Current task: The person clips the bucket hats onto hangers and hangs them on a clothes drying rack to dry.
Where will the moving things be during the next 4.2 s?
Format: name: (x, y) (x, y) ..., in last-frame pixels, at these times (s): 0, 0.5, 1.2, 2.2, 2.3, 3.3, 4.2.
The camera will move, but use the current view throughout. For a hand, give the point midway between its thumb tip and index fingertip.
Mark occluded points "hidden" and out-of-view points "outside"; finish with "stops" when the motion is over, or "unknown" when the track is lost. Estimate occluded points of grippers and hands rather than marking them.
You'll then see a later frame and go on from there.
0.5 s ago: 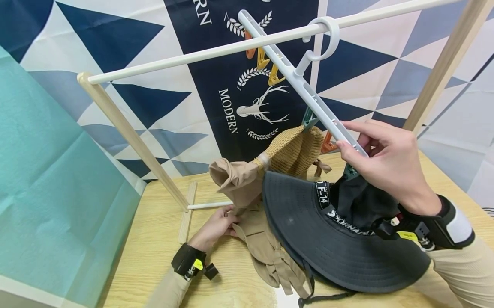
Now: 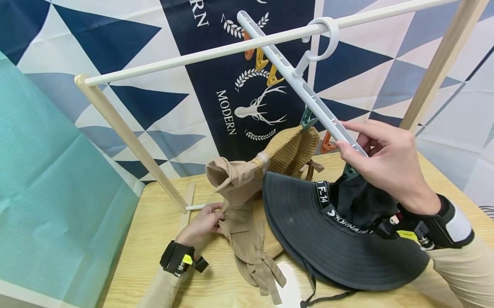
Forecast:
pale blue clip hanger: (296, 80) (299, 79) (306, 79) (328, 76) (328, 76) (326, 71) (324, 74)
black bucket hat: (346, 225) (349, 223) (358, 223) (377, 229) (377, 230) (381, 214) (369, 217)
straw hat with beige fabric brim: (278, 156) (277, 157) (281, 155) (317, 148) (317, 148) (313, 144) (311, 151)
straw hat with beige fabric brim: (252, 234) (244, 228) (233, 225) (233, 221) stops
left hand: (236, 212) (224, 209) (207, 207) stops
right hand: (349, 136) (350, 135) (359, 136) (378, 135) (378, 135) (411, 150) (404, 179)

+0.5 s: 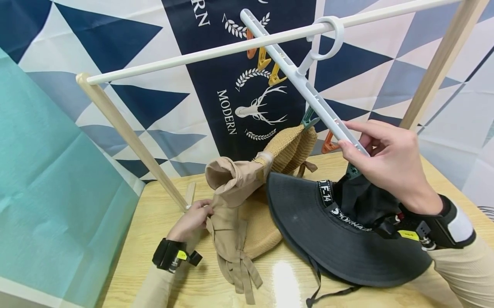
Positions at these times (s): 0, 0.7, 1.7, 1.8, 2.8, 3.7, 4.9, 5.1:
pale blue clip hanger: (299, 80) (306, 79) (329, 76) (328, 76) (326, 71) (324, 74) (311, 80) (311, 79)
black bucket hat: (350, 222) (358, 223) (377, 229) (377, 229) (381, 213) (369, 217) (349, 220) (348, 217)
straw hat with beige fabric brim: (277, 157) (281, 154) (317, 148) (317, 148) (313, 144) (312, 151) (305, 159) (304, 158)
straw hat with beige fabric brim: (244, 228) (234, 224) (233, 220) (233, 221) (232, 218) (234, 219) stops
left hand: (224, 208) (208, 207) (207, 208) (207, 208) (207, 208) (210, 208) stops
right hand: (351, 135) (359, 135) (378, 135) (378, 135) (411, 150) (404, 179) (375, 181) (374, 175)

